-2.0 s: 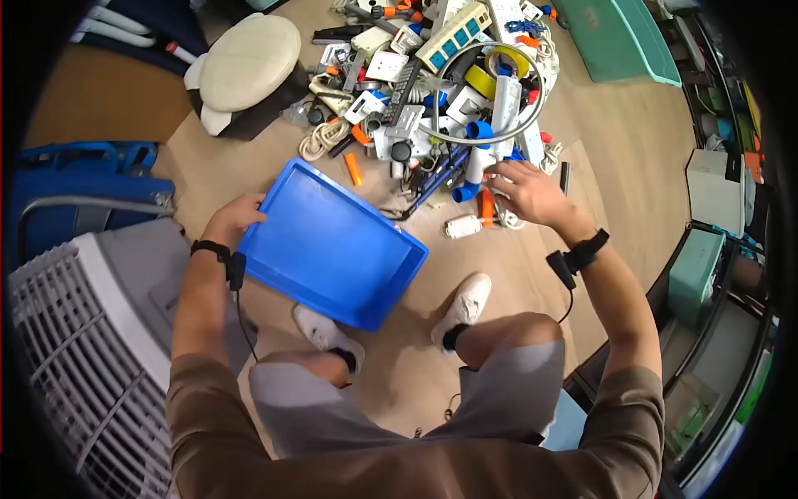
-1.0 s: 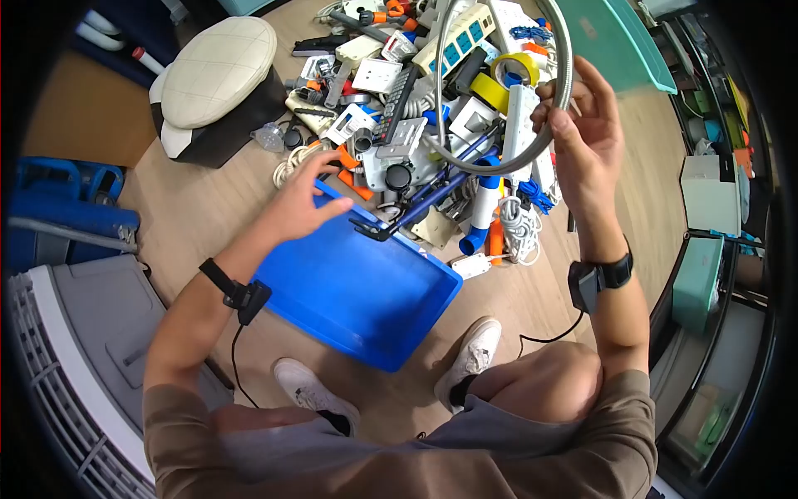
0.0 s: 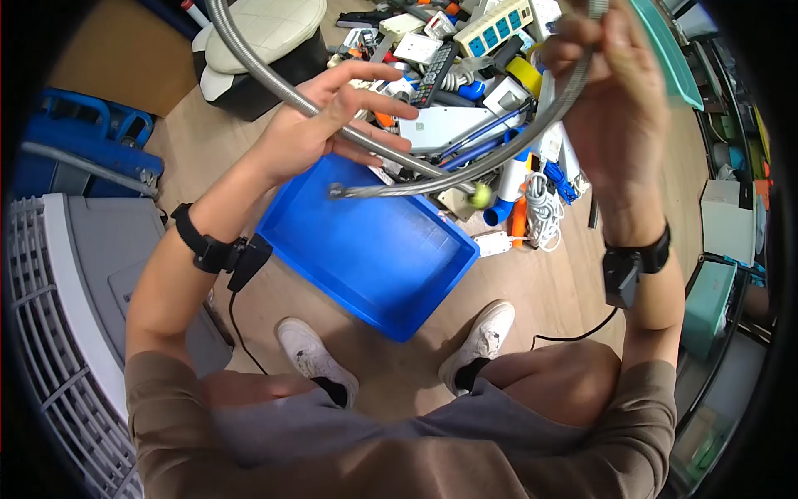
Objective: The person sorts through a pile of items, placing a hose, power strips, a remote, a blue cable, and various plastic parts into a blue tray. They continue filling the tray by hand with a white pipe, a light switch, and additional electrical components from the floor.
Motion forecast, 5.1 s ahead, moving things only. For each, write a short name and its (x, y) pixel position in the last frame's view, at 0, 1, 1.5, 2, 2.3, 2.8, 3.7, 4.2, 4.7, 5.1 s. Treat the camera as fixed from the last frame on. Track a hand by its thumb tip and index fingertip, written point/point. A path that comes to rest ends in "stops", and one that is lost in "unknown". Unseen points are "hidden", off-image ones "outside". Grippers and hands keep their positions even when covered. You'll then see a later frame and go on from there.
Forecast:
braided metal hose: (405, 87) (349, 217) (356, 230) stops
short white power strip: (552, 109) (552, 109) (552, 109) (557, 115) (585, 122) (383, 286) (385, 317) stops
blue hacksaw frames: (480, 140) (480, 140) (480, 140) (480, 140) (482, 140) (477, 156) (373, 264) (378, 275) (378, 265) (378, 265)
white pipe with blue elbows: (509, 187) (509, 187) (509, 187) (509, 187) (509, 187) (509, 187) (509, 187) (509, 187) (509, 187) (487, 192)
left hand: (355, 93)/(390, 76) (337, 235)/(326, 263) (365, 231)/(354, 240) (430, 184)/(411, 137) (424, 167)/(438, 130) (391, 162)/(396, 151) (293, 229)/(298, 226) (298, 230)/(309, 223) (373, 185)/(383, 159) (372, 186)/(365, 170)
right hand: (628, 16)/outside (406, 222)/(397, 182) (493, 142)/(501, 138) (537, 122)/(570, 122) (592, 115)/(577, 121) (419, 314)/(384, 260) (449, 303)/(439, 272) (435, 269)/(424, 249) (483, 206)/(473, 194) (484, 202)/(474, 192)

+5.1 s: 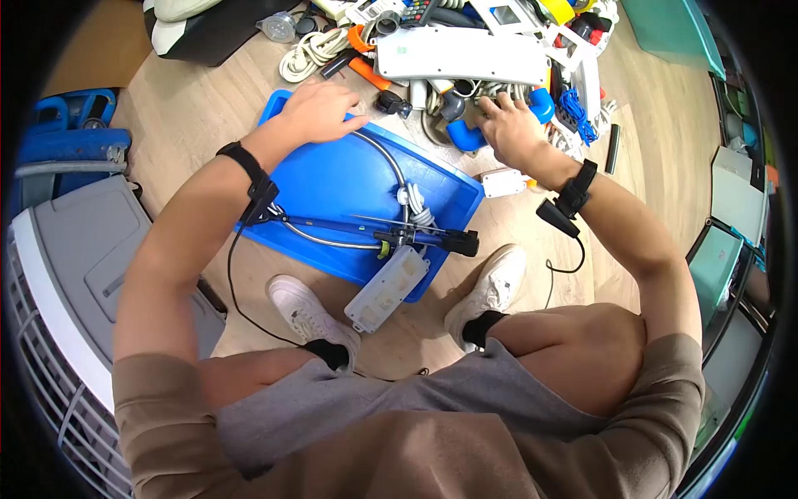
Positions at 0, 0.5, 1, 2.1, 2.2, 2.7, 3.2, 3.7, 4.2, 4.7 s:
black plug: (393, 105) (402, 108) (372, 179) (364, 189) (364, 189) (364, 189) (364, 189) (364, 189) hidden hidden
white pipe with blue elbows: (501, 125) (503, 119) (510, 111) (404, 164) stops
short gray pipe connector: (388, 25) (388, 25) (388, 25) (379, 34) (370, 35) (308, 163) (308, 191) (308, 191) hidden hidden
long white power strip with coiled cord: (461, 56) (461, 56) (461, 56) (454, 75) (450, 82) (427, 163) (392, 215) (373, 260) (356, 226) (356, 226)
black remote control: (419, 12) (419, 12) (419, 12) (419, 12) (419, 12) (419, 12) (392, 44) (375, 197) stops
left hand: (361, 118)/(351, 101) (399, 127)/(394, 98) (354, 189)/(382, 173) (388, 53)/(385, 20) (373, 53)/(375, 19) (302, 180)/(325, 153) (328, 42)/(348, 62) (341, 114)/(330, 116) (330, 104)/(331, 72) (324, 270)/(359, 259)
right hand: (497, 136)/(485, 124) (500, 132)/(477, 115) (510, 132)/(492, 108) (461, 110)/(448, 59) (462, 120)/(452, 65) (436, 208)/(438, 139) (436, 272)/(409, 205) (417, 299)/(382, 253) (401, 108)/(384, 95) (397, 106)/(353, 97)

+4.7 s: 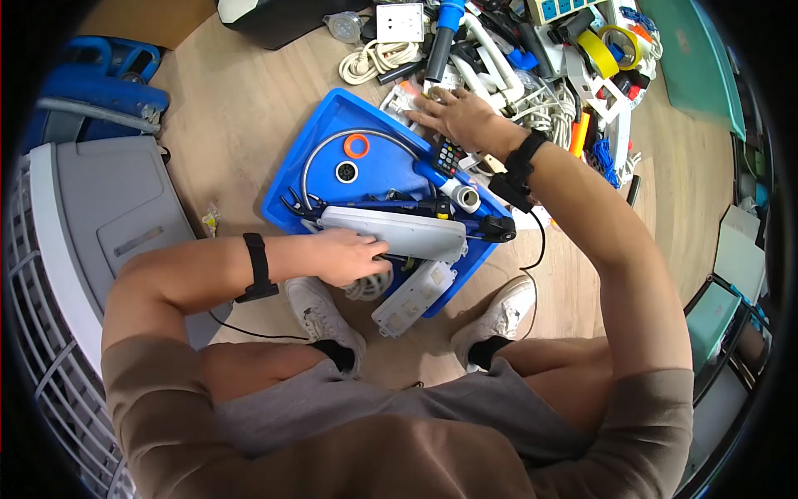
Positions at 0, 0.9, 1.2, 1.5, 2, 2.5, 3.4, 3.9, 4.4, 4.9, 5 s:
white wall switch module: (399, 102) (416, 116) (428, 122) (353, 184) (342, 178) (333, 173) stops
white square switch frame: hidden (453, 155) (459, 155) (461, 150) (408, 271) (429, 277) stops
small clear plastic bag: (436, 91) (396, 176) (396, 176) (396, 176) (390, 170) (236, 97) (203, 75) stops
white U-shaped pipe assembly: (490, 69) (490, 69) (490, 69) (490, 69) (490, 69) (490, 69) (478, 73) (420, 170) (381, 231) stops
slim black tool: hidden hidden hidden hidden hidden hidden hidden (375, 111) (380, 127) (360, 134) (357, 148)
gray pipe with blue coupling: (444, 40) (444, 40) (444, 40) (444, 40) (444, 40) (444, 40) (444, 40) (444, 40) (444, 40) (422, 104) (422, 103)
left hand: (353, 272)/(389, 267) (406, 119)/(402, 91) (423, 133)/(429, 107) (357, 189)/(377, 170) (366, 167)/(371, 156) (233, 112)/(221, 110) (229, 102)/(216, 95) (346, 85)/(351, 87) (355, 143)/(347, 148) (338, 157)/(340, 150) (321, 173)/(326, 164)
right hand: (448, 127)/(409, 111) (457, 178)/(447, 151) (473, 188)/(450, 161) (468, 174)/(459, 162) (439, 266)/(422, 249) (503, 133)/(517, 96) (496, 121)/(494, 88) (484, 221)/(467, 189) (429, 184)/(413, 167) (439, 115)/(410, 68) (439, 117)/(408, 68)

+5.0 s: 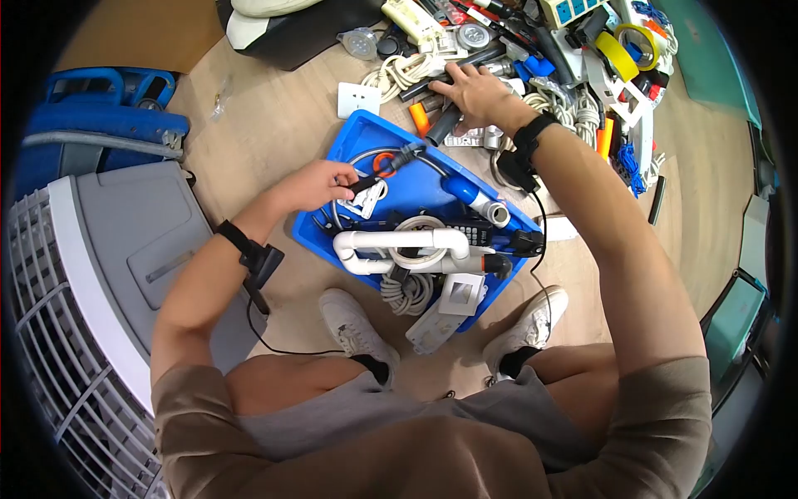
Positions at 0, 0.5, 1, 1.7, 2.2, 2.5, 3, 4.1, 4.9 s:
white square socket plate: (359, 101) (362, 98) (357, 107) (348, 176) stops
gray pipe with blue coupling: (446, 121) (439, 117) (415, 198) (396, 187) (396, 187) (396, 187) (396, 187) (396, 187) hidden
short orange and yellow handle: (420, 120) (420, 120) (420, 120) (420, 120) (429, 127) (418, 111) (366, 185) hidden hidden
white plastic faceplate pieces: hidden hidden (458, 119) (458, 119) (452, 124) (461, 115) (444, 121) (392, 211) (414, 203)
small white pipe elbow: hidden hidden (507, 86) (507, 86) (507, 86) (507, 86) (507, 86) (504, 89) (473, 158)
left hand: (351, 196)/(355, 187) (360, 102)/(359, 81) (341, 119)/(344, 106) (393, 147)/(394, 130) (435, 137)/(415, 106) (425, 123)/(421, 101) (370, 179)/(375, 155) (365, 220)/(378, 211) (384, 203)/(410, 177)
right hand: (464, 132)/(429, 84) (467, 130)/(440, 102) (439, 199)/(405, 173) (467, 137)/(442, 91) (462, 140)/(439, 108) (465, 131)/(448, 106) (441, 141)/(435, 102) (504, 139)/(465, 101) (448, 224)/(416, 184)

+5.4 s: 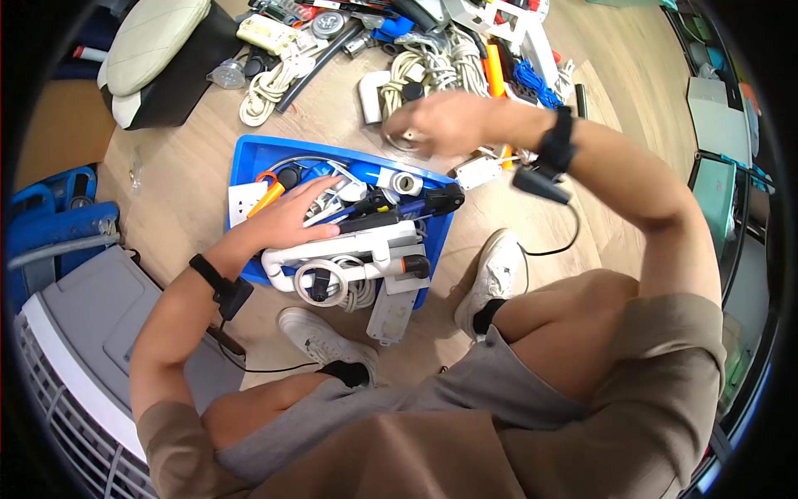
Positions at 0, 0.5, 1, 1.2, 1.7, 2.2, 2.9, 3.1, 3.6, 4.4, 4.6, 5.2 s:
white and blue power strip with cord: (479, 171) (473, 177) (528, 165) (576, 150) (532, 43) (302, 106) (370, 162) (384, 155) (374, 172) (370, 185) (365, 189) (329, 191)
white plastic mounting box: hidden (487, 129) (513, 137) (508, 155) (341, 69) (382, 192) (435, 242) (435, 238) stops
light switch with black piece: hidden hidden hidden hidden hidden (532, 151) (532, 151) (532, 151) (526, 157) (524, 196) (460, 200) (282, 160)
left hand: (335, 233)/(336, 178) (334, 220)/(336, 182) (345, 225)/(338, 181) (359, 228)/(352, 173) (377, 191)/(352, 120) (263, 194)/(248, 172) (260, 213)/(279, 191) (263, 207)/(291, 158) (324, 230)/(315, 216) (341, 209)/(338, 174) (366, 215)/(377, 162) (302, 241)/(296, 212)
right hand: (420, 147)/(388, 132) (484, 170)/(467, 156) (549, 191)/(514, 158) (574, 208)/(532, 157) (558, 115)/(446, 16) (427, 238)/(402, 227) (469, 252)/(456, 243) (479, 241)/(465, 232) (515, 176)/(527, 136) (524, 211)/(508, 196) (472, 221)/(439, 202) (275, 181)/(284, 151)

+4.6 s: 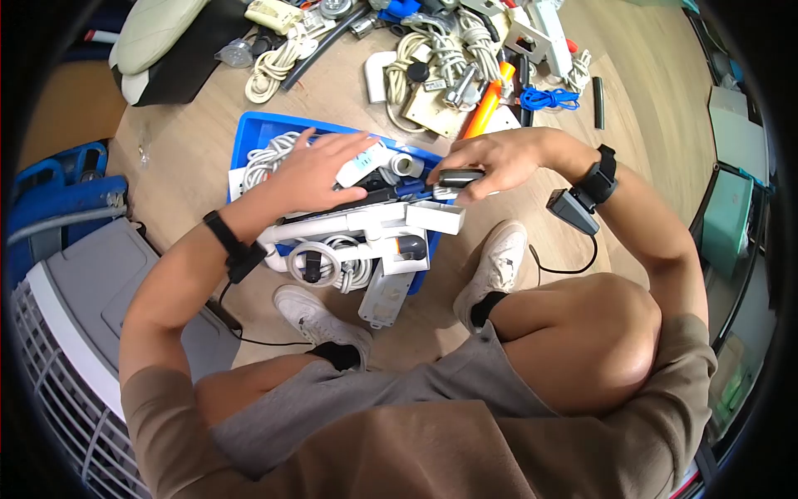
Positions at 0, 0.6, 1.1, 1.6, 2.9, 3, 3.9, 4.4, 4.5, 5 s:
white and blue power strip with cord: (359, 166) (324, 167) stops
light switch with black piece: (458, 182) (281, 136) (266, 145) stops
black stapler: (524, 90) (524, 90) (524, 90) (524, 90) (374, 200) (374, 203) (278, 149) (183, 132) (196, 124) (262, 121)
bundled blue cable: (549, 99) (549, 99) (549, 99) (549, 99) (549, 99) (549, 99) (539, 93) (540, 131) (544, 126) (534, 117)
left hand: (360, 192)/(373, 139) (294, 216)/(292, 187) (280, 196)/(281, 166) (289, 188)/(288, 161) (347, 235)/(366, 179) (333, 227)/(340, 185) (234, 170)/(253, 144) (213, 176)/(219, 120) (221, 170)/(226, 120) (249, 167)/(248, 136)
right hand: (467, 204)/(435, 183) (269, 155)/(283, 127) (419, 109)/(425, 109) (486, 138)/(510, 111) (409, 222)/(365, 176) (404, 193)/(369, 153) (539, 115)/(545, 82) (529, 129)/(542, 122) (531, 127)/(543, 128) (511, 102)/(517, 110)

